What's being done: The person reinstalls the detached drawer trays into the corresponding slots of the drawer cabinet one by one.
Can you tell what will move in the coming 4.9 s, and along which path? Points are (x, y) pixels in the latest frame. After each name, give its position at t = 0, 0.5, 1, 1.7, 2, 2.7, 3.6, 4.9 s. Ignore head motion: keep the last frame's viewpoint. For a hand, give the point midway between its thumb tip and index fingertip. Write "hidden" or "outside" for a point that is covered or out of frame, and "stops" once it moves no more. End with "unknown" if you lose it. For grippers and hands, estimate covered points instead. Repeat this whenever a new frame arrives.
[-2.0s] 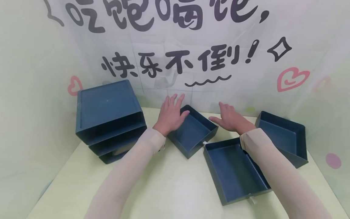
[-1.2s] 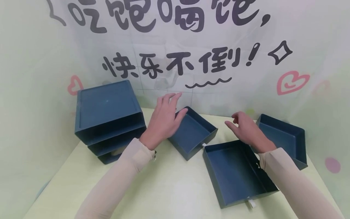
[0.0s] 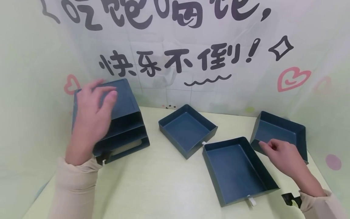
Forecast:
dark blue drawer tray with white tab: (238, 172) (238, 172) (238, 172) (238, 172) (238, 171) (238, 171) (240, 168) (211, 175)
left hand: (111, 92) (82, 94) (78, 97) (73, 97) (72, 97) (74, 98) (77, 98) (77, 100)
right hand: (258, 149) (261, 163) (267, 177) (253, 204) (247, 206) (243, 204) (249, 193) (235, 199)

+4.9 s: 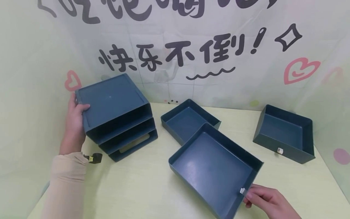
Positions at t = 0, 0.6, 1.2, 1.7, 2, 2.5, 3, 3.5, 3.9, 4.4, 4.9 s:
dark blue drawer tray with white tab: (215, 171) (198, 176) (182, 182) (177, 179) (173, 178) (172, 176) (171, 173) (168, 170) (166, 168) (163, 165) (161, 164)
right hand: (239, 195) (224, 201) (211, 205) (200, 198) (196, 194) (195, 194) (192, 189) (188, 188) (184, 185) (179, 183) (176, 184)

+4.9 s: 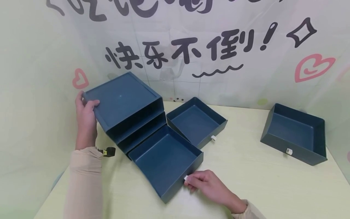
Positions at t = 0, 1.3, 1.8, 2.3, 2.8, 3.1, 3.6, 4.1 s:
dark blue drawer tray with white tab: (166, 162) (161, 159) (160, 158) (158, 157) (156, 156) (155, 155) (154, 154) (154, 152)
right hand: (181, 183) (172, 179) (172, 181) (170, 180) (166, 178) (163, 176) (162, 172) (161, 167)

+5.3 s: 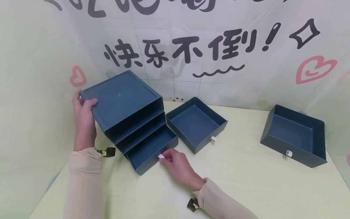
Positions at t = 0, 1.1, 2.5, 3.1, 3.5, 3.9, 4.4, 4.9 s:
dark blue drawer tray with white tab: (151, 150) (148, 148) (145, 144) stops
right hand: (157, 157) (151, 149) (147, 143) (147, 142) (146, 142) (146, 142) (157, 141) (195, 123)

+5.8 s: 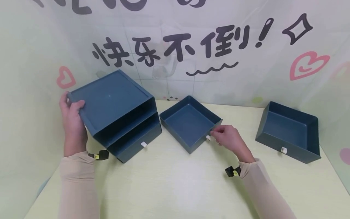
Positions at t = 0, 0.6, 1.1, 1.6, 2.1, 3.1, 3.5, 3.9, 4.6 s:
dark blue drawer tray with white tab: (190, 123) (191, 124) (191, 124) (190, 124) (192, 123) (196, 123) (195, 124) (193, 127) (184, 134)
right hand: (207, 134) (205, 141) (202, 140) (202, 139) (203, 136) (212, 135) (215, 136) (215, 138) (210, 143)

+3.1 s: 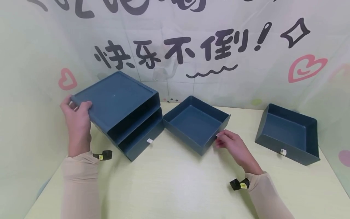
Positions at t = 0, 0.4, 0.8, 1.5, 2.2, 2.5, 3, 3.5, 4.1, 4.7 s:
dark blue drawer tray with white tab: (196, 124) (195, 125) (193, 128) (185, 135) (178, 138) (176, 138) (174, 140) (169, 139) (166, 139) (165, 139)
right hand: (212, 136) (215, 137) (215, 140) (209, 145) (204, 148) (202, 148) (200, 149) (195, 149) (188, 149) (187, 152)

